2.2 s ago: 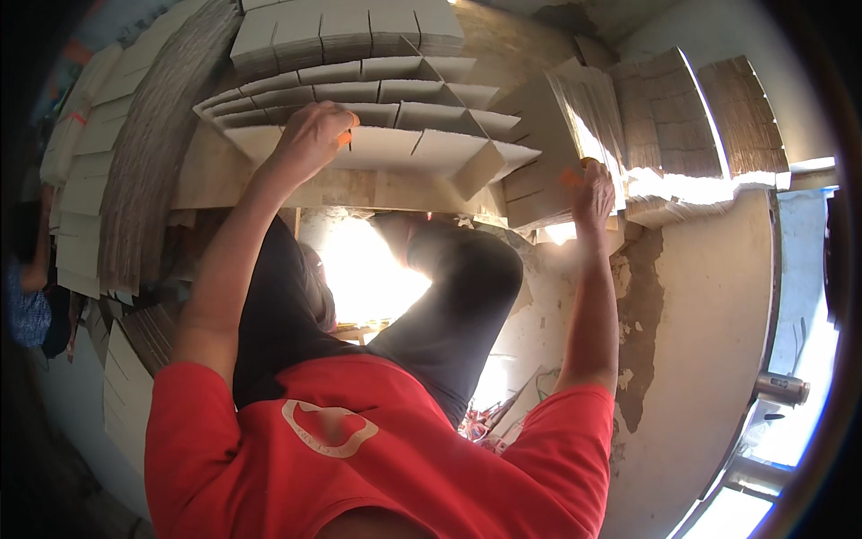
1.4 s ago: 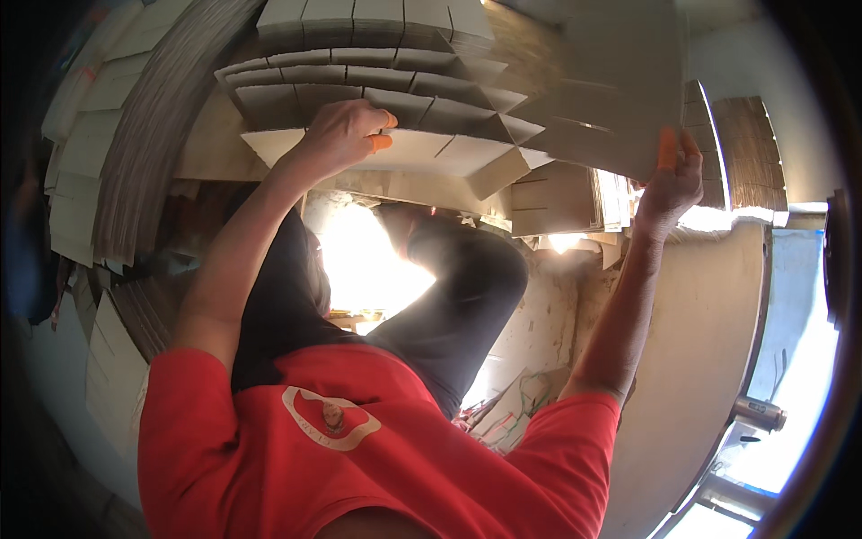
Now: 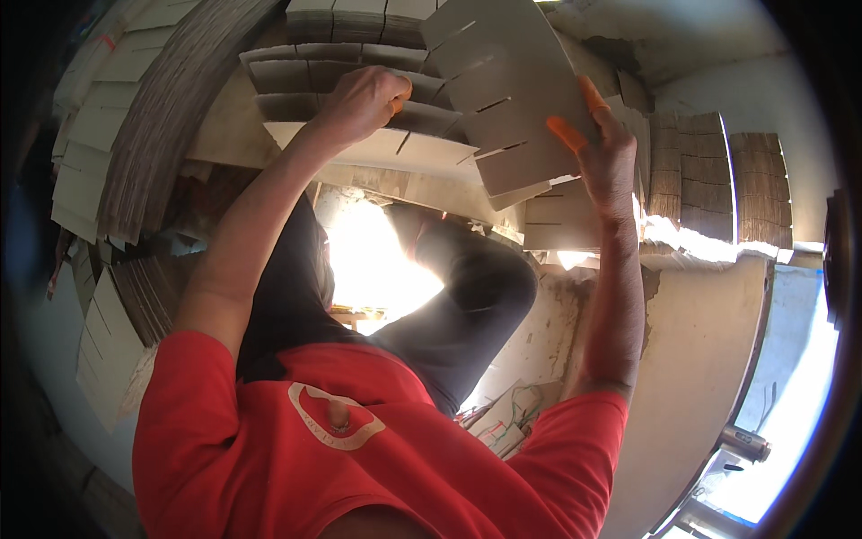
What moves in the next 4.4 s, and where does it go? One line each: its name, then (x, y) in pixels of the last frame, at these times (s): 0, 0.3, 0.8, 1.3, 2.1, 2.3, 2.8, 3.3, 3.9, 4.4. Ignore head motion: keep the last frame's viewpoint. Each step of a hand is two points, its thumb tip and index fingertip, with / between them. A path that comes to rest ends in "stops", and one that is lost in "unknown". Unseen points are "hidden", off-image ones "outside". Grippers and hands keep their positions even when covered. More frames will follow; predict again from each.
cardboard divider grid: (384, 110) (385, 109) (392, 105) (395, 103) (397, 104) (399, 106) (410, 109) (408, 115) (411, 113) (380, 99)
short slotted cardboard sheet: (505, 94) (491, 91) (467, 91) (468, 94) (464, 97) (463, 99) (461, 113) (461, 127) (464, 117) hidden
short slotted cardboard sheet: hidden hidden hidden hidden hidden hidden (578, 172) (569, 170) (599, 162) (481, 76)
left hand: (390, 102)/(394, 97) (396, 105)/(397, 98) (403, 99)/(402, 89) (387, 45)/(385, 35) (417, 110)/(423, 102) (414, 123)/(420, 115) (413, 144)/(421, 140) (405, 163)/(430, 157) (341, 138)/(348, 111) (360, 148)/(360, 139)
right hand: (554, 122)/(579, 77) (529, 126)/(546, 80) (497, 147)/(515, 82) (497, 157)/(512, 91) (495, 145)/(503, 87) (491, 147)/(500, 92) (479, 164)/(478, 122) (584, 173)/(607, 163) (622, 186)/(632, 195) (541, 83)/(566, 33)

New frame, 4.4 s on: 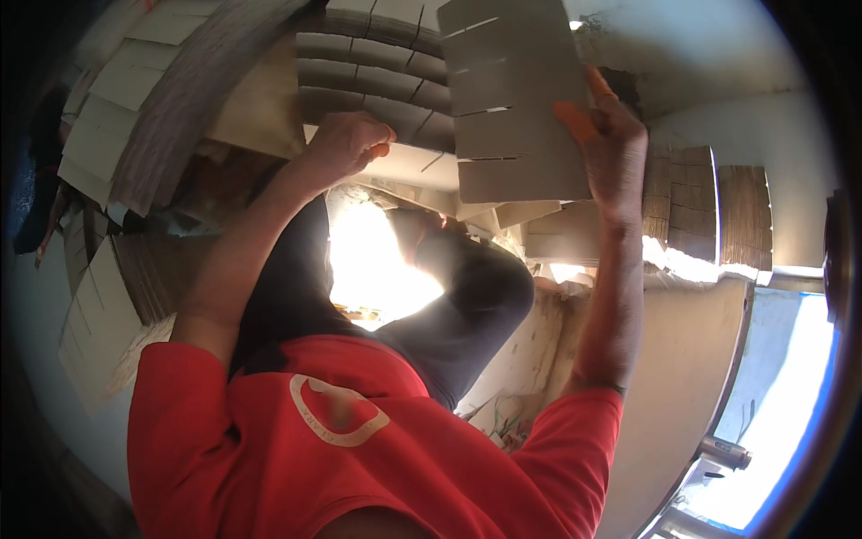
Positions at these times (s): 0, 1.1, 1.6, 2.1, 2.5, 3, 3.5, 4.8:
cardboard divider grid: (411, 105) (418, 113) (430, 110) (434, 119) (448, 120) (447, 123) (407, 114) (418, 117)
short slotted cardboard sheet: (515, 97) (437, 92) (423, 104) (426, 111) (435, 119) (432, 122) hidden (419, 101)
short slotted cardboard sheet: hidden hidden (578, 197) (578, 197) (578, 197) (583, 196) (503, 74) (360, 80)
left hand: (386, 148)/(388, 140) (387, 143)/(390, 134) (386, 138)/(389, 130) (383, 139)/(387, 125) (357, 143)/(371, 113) (352, 138)/(362, 110) (340, 137)/(346, 121) (345, 135)/(348, 129)
right hand: (563, 110)/(588, 69) (456, 100)/(471, 90) (439, 160)/(444, 115) (443, 157)/(436, 138) (588, 206)/(613, 201) (595, 212)/(609, 219) (551, 103)/(591, 64) (390, 127)/(385, 89)

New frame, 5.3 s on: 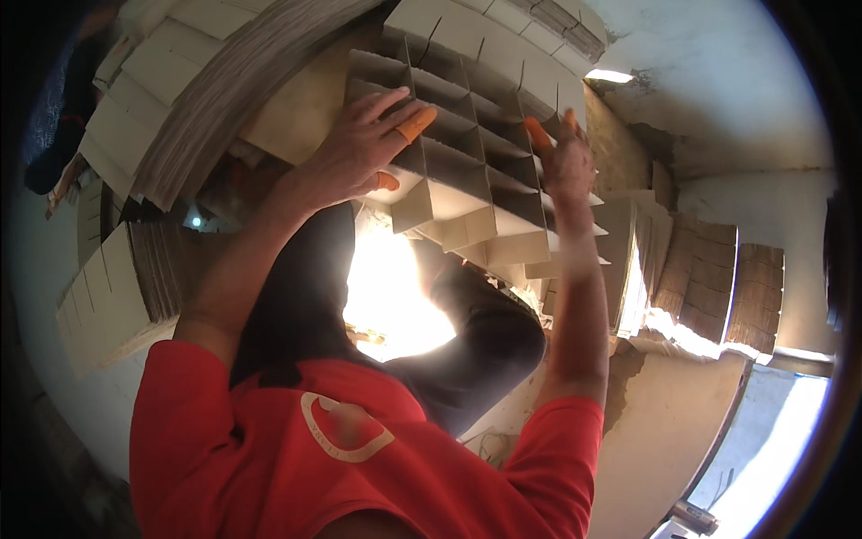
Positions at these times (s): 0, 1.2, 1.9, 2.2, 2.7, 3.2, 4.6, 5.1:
short slotted cardboard sheet: hidden (586, 260) (614, 241) (654, 185) (619, 162) stops
long slotted cardboard strip: hidden hidden (506, 55) (506, 55) (489, 53) (491, 54) (487, 94) (479, 126)
left hand: (394, 175)/(432, 114) (225, 32)/(228, 16) (312, 34)/(316, 4) (468, 86)/(473, 64) (508, 91)/(515, 83) (520, 84)/(510, 80) (506, 146)/(511, 141) (499, 188)/(498, 187)
right hand: (531, 125)/(575, 113) (612, 262)/(636, 254) (642, 261)/(644, 269) (640, 225)/(645, 227) (608, 197)/(604, 198) (603, 198)/(598, 198) (597, 197)/(593, 196) (591, 197)/(589, 191)

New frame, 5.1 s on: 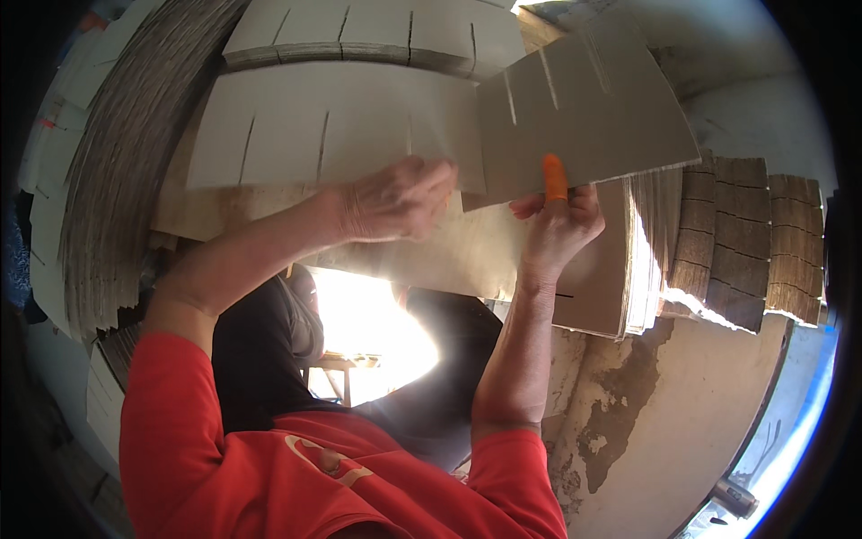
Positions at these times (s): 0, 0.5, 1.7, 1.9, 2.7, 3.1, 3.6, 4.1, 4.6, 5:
short slotted cardboard sheet: (576, 115) (556, 112) (547, 102) (551, 108) (543, 106) (546, 104) (546, 101) (539, 106) (553, 122) (552, 119)
long slotted cardboard strip: (353, 128) (364, 157) (365, 193) hidden hidden hidden hidden hidden hidden hidden
long slotted cardboard strip: (374, 27) (365, 20) (349, 85) (353, 136) (380, 160) (382, 160) (383, 157) (382, 179) hidden hidden
long slotted cardboard strip: hidden hidden hidden (374, 23) (363, 32) (356, 20) (354, 44) (364, 60) (374, 143) (397, 147)
left hand: (419, 193)/(416, 192) (429, 56)/(431, 32) (411, 135)/(429, 113) (433, 191)/(441, 171) (419, 56)/(421, 53) (421, 35)/(437, 23) (411, 49)/(432, 33) (432, 96)/(451, 78) (477, 168)/(474, 120) (396, 61)/(407, 32)
right hand: (553, 170)/(546, 163) (531, 163)/(523, 162) (516, 158)/(513, 167) (519, 159)/(517, 169) (513, 163)/(510, 166) (515, 164)/(512, 166) (512, 161)/(509, 167) (520, 167)/(518, 166) (536, 187)/(540, 185) (534, 170)/(537, 181)

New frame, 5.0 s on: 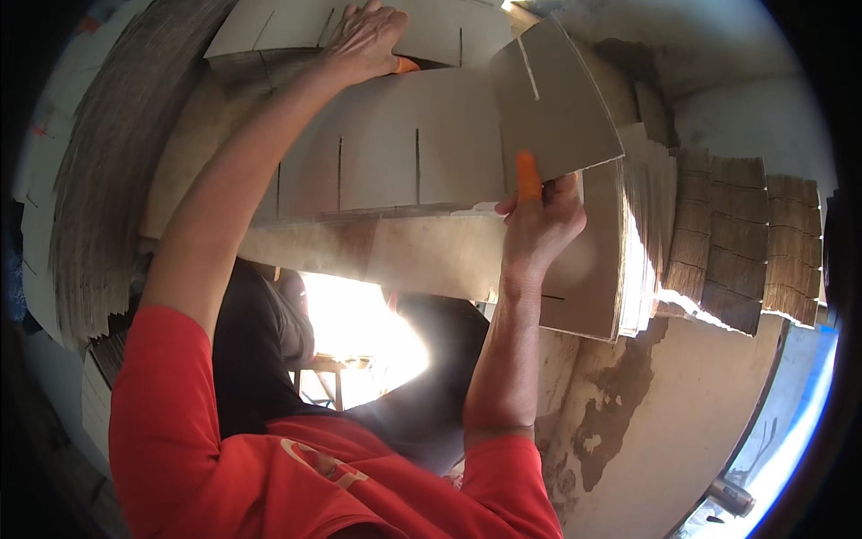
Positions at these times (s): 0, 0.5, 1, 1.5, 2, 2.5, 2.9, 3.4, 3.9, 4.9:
short slotted cardboard sheet: (541, 115) (536, 111) (530, 103) (529, 106) (502, 126) (502, 163) (499, 177) (493, 177) (481, 253) (491, 256)
long slotted cardboard strip: hidden hidden hidden hidden (369, 294) (365, 240) (364, 237) (359, 239) (369, 234) (364, 233)
long slotted cardboard strip: hidden hidden hidden hidden (364, 273) (363, 203) (363, 199) (358, 198) (368, 193) (357, 190)
long slotted cardboard strip: (377, 148) (375, 146) (372, 148) (371, 165) (365, 250) (361, 173) (358, 164) (354, 163) (358, 157) (351, 148)
long slotted cardboard strip: (357, 30) (350, 22) (350, 21) (359, 35) (300, 131) (358, 132) (350, 123) (325, 144) (327, 133) (319, 122)
short slotted cardboard sheet: (585, 256) (585, 256) (585, 256) (585, 256) (585, 256) (585, 256) (585, 256) (582, 237) (582, 260) (482, 209)
left hand: (380, 58)/(391, 28) (405, 29)/(403, 28) (416, 20)/(440, 6) (429, 67)/(460, 42) (413, 152)/(431, 131) (288, 138)/(285, 64) (259, 138)/(263, 81) (300, 244)/(304, 198) (325, 245)/(325, 230) (311, 191)/(308, 176)
right hand: (522, 169)/(525, 180) (520, 169)/(517, 172) (510, 185)/(514, 176) (511, 160)/(545, 139) (511, 172)/(574, 103) (484, 119)/(490, 94) (585, 264)/(634, 251) (611, 268)/(621, 272) (651, 277)/(696, 233) (569, 239)/(604, 176)

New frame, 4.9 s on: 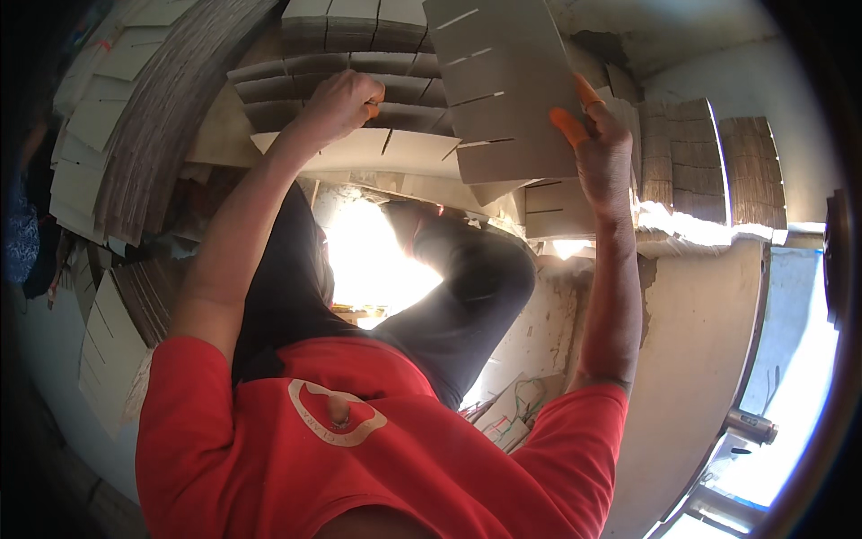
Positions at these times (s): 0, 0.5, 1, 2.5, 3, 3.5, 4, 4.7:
short slotted cardboard sheet: (498, 191) (501, 190) (494, 184) (502, 114) (506, 124) (506, 124) (504, 179) (508, 180)
long slotted cardboard strip: (404, 152) (401, 156) (401, 148) (396, 151) (402, 147) (402, 147) (388, 149) (378, 150)
long slotted cardboard strip: (401, 119) (397, 123) (403, 115) (393, 120) (400, 111) (400, 111) (374, 107) (356, 106)
long slotted cardboard strip: (397, 90) (397, 91) (398, 85) (395, 90) (396, 79) (396, 79) (359, 74) (343, 73)
long slotted cardboard strip: (384, 63) (382, 63) (382, 55) (392, 57) (393, 51) (393, 51) (349, 43) (330, 43)
short slotted cardboard sheet: (505, 88) (485, 89) (449, 87) (439, 99) (448, 115) (448, 115) (447, 178) (450, 177)
short slotted cardboard sheet: (556, 209) (556, 209) (556, 209) (556, 209) (556, 209) (579, 155) (433, 47) (371, 54)
left hand: (371, 112)/(370, 101) (375, 112)/(373, 102) (383, 106)/(381, 98) (377, 76)/(364, 67) (322, 62)/(326, 35) (290, 100)/(292, 76) (338, 142)/(339, 119) (344, 136)/(343, 126)
right hand: (556, 118)/(571, 82) (540, 103)/(541, 62) (480, 142)/(491, 78) (464, 163)/(461, 96) (582, 170)/(604, 160) (608, 181)/(625, 189) (539, 86)/(560, 52) (475, 78)/(489, 39)

